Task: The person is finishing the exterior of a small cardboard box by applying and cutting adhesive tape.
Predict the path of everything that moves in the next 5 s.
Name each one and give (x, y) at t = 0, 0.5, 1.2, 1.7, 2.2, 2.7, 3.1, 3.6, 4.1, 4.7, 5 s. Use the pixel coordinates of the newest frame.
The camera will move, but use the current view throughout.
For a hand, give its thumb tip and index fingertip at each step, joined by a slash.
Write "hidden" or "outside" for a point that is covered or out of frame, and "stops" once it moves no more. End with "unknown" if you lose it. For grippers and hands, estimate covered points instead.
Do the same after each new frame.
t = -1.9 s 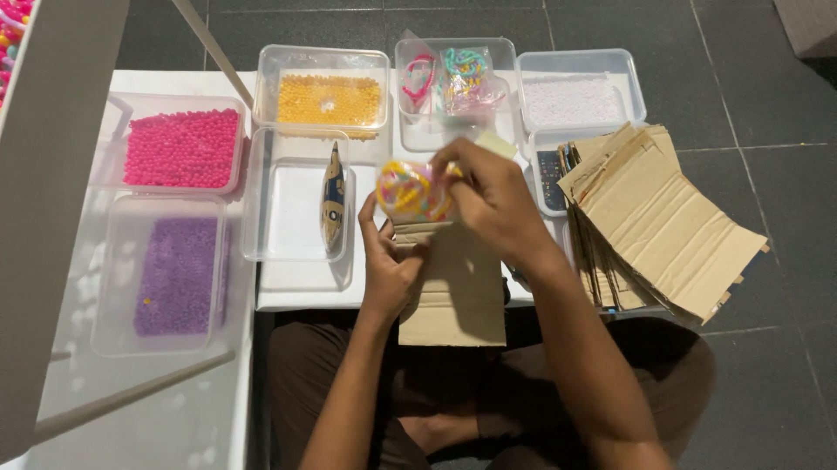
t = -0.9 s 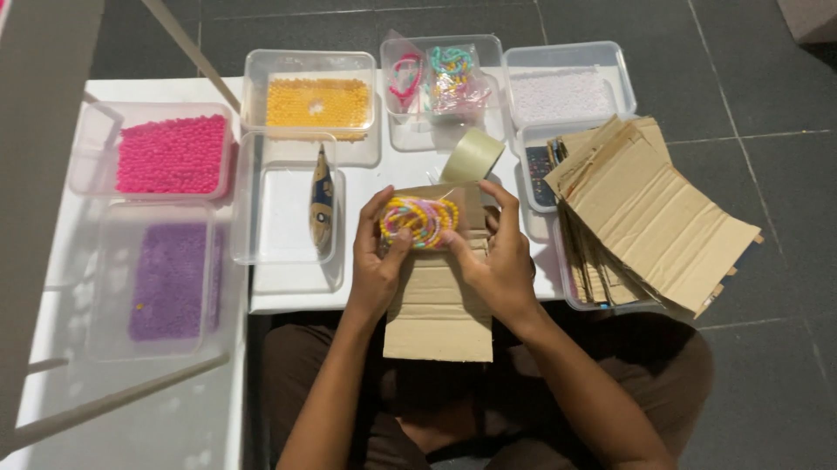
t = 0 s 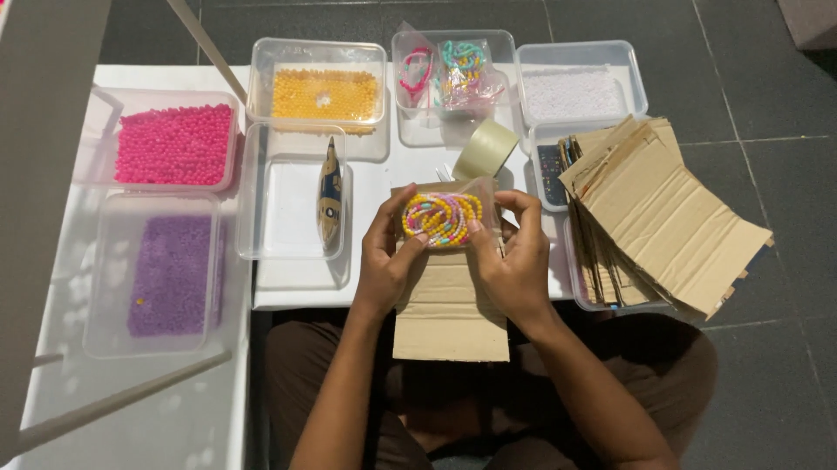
clear bag of yellow bead bracelets: (441, 219) (436, 214) (445, 223) (458, 215) (458, 234) (459, 245) (462, 253) (454, 247) (450, 251) (452, 251) (457, 247)
creased brown cardboard wrapper: (449, 281) (446, 277) (450, 283) (460, 273) (459, 272) (457, 267) (456, 264) (451, 238) (445, 234) (449, 229) (454, 224)
left hand: (429, 238)/(416, 184) (425, 234)/(405, 179) (437, 235)/(422, 197) (417, 236)/(420, 205) (397, 225)/(417, 200) (432, 236)/(428, 189) (425, 234)/(417, 195) (423, 231)/(412, 200) (412, 233)/(397, 190) (407, 231)/(409, 201) (424, 251)/(418, 198)
right hand: (473, 224)/(497, 196) (484, 216)/(468, 206) (465, 237)/(470, 215) (484, 230)/(491, 204) (478, 229)/(476, 217) (475, 230)/(475, 220) (511, 252)/(464, 222) (492, 220)/(463, 194) (468, 234)/(479, 186) (474, 227)/(489, 185) (476, 224)/(491, 184)

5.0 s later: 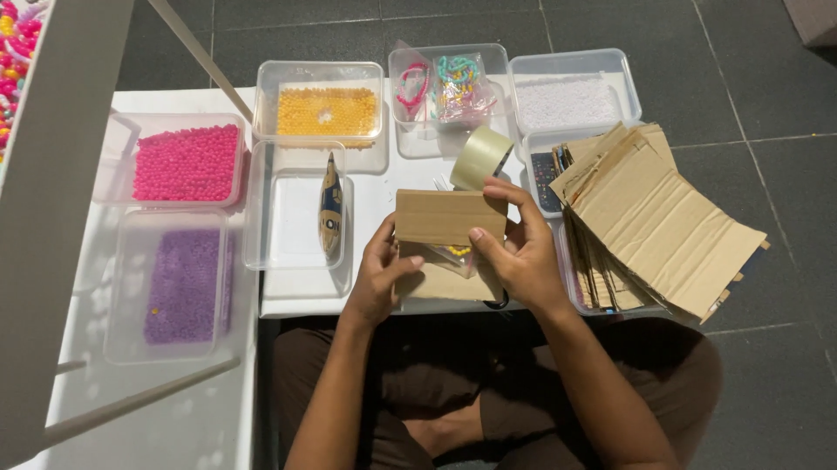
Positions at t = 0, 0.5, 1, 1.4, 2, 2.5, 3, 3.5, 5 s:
creased brown cardboard wrapper: (450, 232) (439, 238) (442, 242) (437, 239) (437, 236) (439, 241) (434, 234) (444, 234) (430, 242)
left hand: (422, 260)/(416, 208) (436, 259)/(411, 216) (422, 244)/(418, 212) (420, 241)/(416, 215) (428, 250)/(412, 214) (414, 252)/(419, 231) (430, 273)/(390, 200) (409, 243)/(404, 206) (428, 244)/(393, 192)
right hand: (471, 231)/(484, 192) (461, 262)/(466, 201) (471, 253)/(473, 212) (473, 253)/(467, 206) (479, 248)/(481, 198) (482, 242)/(482, 227) (466, 260)/(482, 185) (457, 254)/(456, 239) (464, 239)/(460, 213)

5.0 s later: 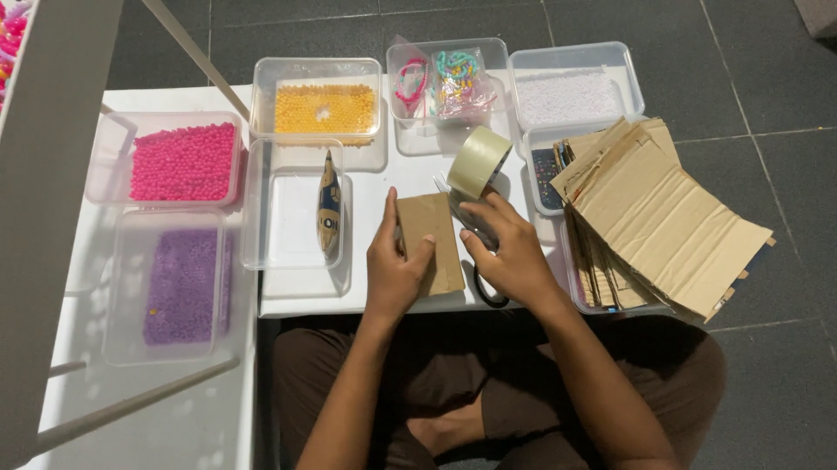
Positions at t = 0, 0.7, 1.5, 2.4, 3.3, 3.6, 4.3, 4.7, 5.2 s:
creased brown cardboard wrapper: (430, 242) (424, 226) hidden (412, 215) (421, 253) stops
roll of clear packing tape: (479, 162) (490, 175) (465, 221) (472, 226) (473, 231) (459, 213) stops
left hand: (430, 243)/(394, 190) (420, 261)/(430, 223) (439, 223)/(438, 204) (454, 240)/(443, 226) (439, 235)/(439, 242) (416, 229)/(423, 235) (411, 227)/(422, 233) stops
right hand: (466, 237)/(461, 211) (480, 222)/(477, 214) (473, 254)/(473, 232) (485, 260)/(477, 238) (487, 251)/(475, 233) (452, 245)/(506, 177) (449, 245)/(504, 185) (462, 230)/(501, 191) (476, 214)/(488, 199)

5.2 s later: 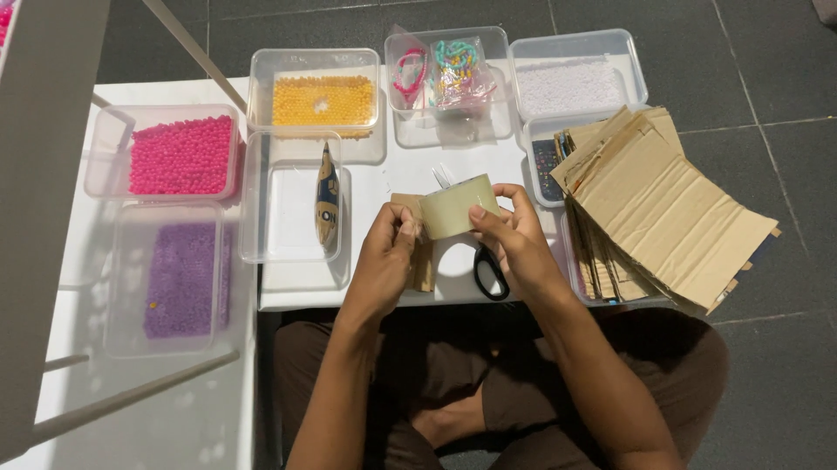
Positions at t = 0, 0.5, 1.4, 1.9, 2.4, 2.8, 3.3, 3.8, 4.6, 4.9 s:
roll of clear packing tape: (459, 206) (458, 205) (465, 216) (463, 201) (462, 204) (457, 197) (452, 187) (451, 185) (445, 173) (444, 176)
black-handled scissors: (487, 253) (487, 253) (487, 253) (487, 253) (488, 243) (489, 245) (491, 247) (511, 225) (482, 291) (490, 296)
left hand: (405, 222)/(417, 228) (400, 220)/(409, 227) (405, 213)/(416, 221) (412, 211)/(424, 220) (412, 213)/(423, 222) (404, 210)/(418, 218) (403, 209)/(417, 216) (402, 208)/(412, 217) (395, 207)/(404, 214) (396, 205)/(408, 211)
right hand: (475, 207)/(487, 191) (490, 196)/(480, 200) (494, 270)/(509, 218) (502, 223)/(506, 210) (485, 249)/(506, 212) (474, 275)/(508, 191) (487, 276)/(502, 221) (496, 259)/(509, 204) (491, 338)/(473, 278) (501, 344)/(482, 282)

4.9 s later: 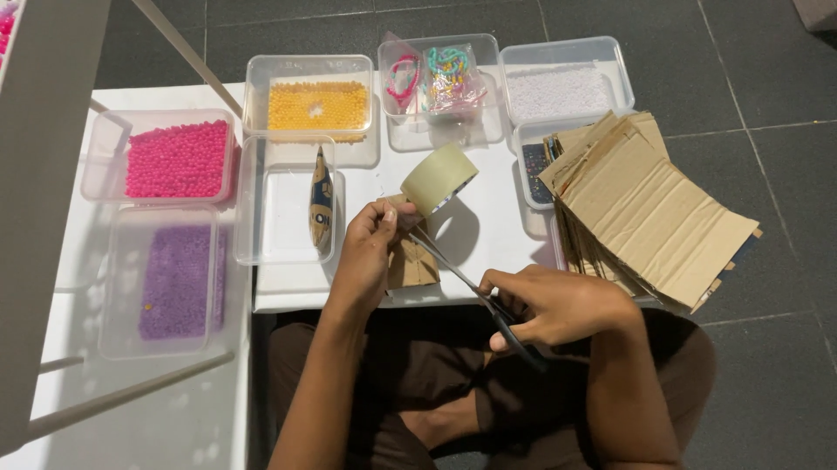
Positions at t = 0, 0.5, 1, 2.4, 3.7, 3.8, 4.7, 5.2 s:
roll of clear packing tape: (439, 180) (441, 179) (439, 177) (450, 193) (455, 196) (456, 195) (470, 183) (470, 183)
black-handled scissors: (481, 295) (477, 284) (466, 273) (452, 258) (441, 256) (441, 256) (459, 254) (472, 253)
right hand: (497, 345)/(478, 285) (482, 322)/(477, 294) (474, 294)/(464, 293) (462, 276)/(442, 280) (450, 272)/(431, 281) (450, 272)/(431, 280) (442, 280)/(458, 263) (464, 280)/(497, 250)

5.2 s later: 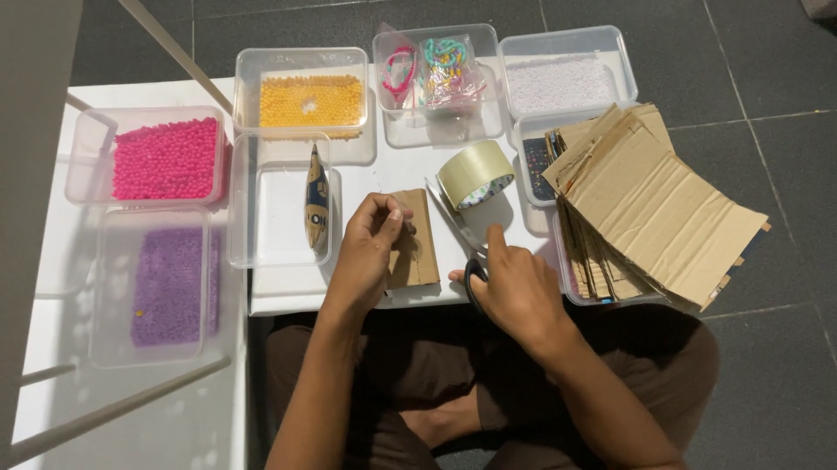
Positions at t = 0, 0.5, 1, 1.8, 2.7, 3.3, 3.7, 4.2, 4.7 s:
creased brown cardboard wrapper: (413, 240) (413, 240) (413, 240) (413, 240) (413, 232) (402, 225) stops
black-handled scissors: (471, 251) (469, 248) (519, 259) stops
cut piece of clear tape: (404, 217) (408, 215) (423, 222) (427, 222) (442, 225) (435, 233) (431, 235) stops
left hand: (397, 210)/(402, 214) (411, 212)/(414, 218) (422, 226)/(425, 228) (419, 220)/(437, 225) (412, 243)/(409, 232) (407, 264)/(397, 234) (404, 262)/(400, 229) (413, 255)/(403, 233) (411, 254)/(391, 228)
right hand: (460, 277)/(493, 246) (472, 277)/(490, 255) (425, 243)/(427, 223) (430, 231)/(436, 221) (444, 225)/(445, 222) (438, 241)/(437, 231) (436, 241)/(432, 233) (433, 243)/(437, 234) (433, 245)/(447, 225)

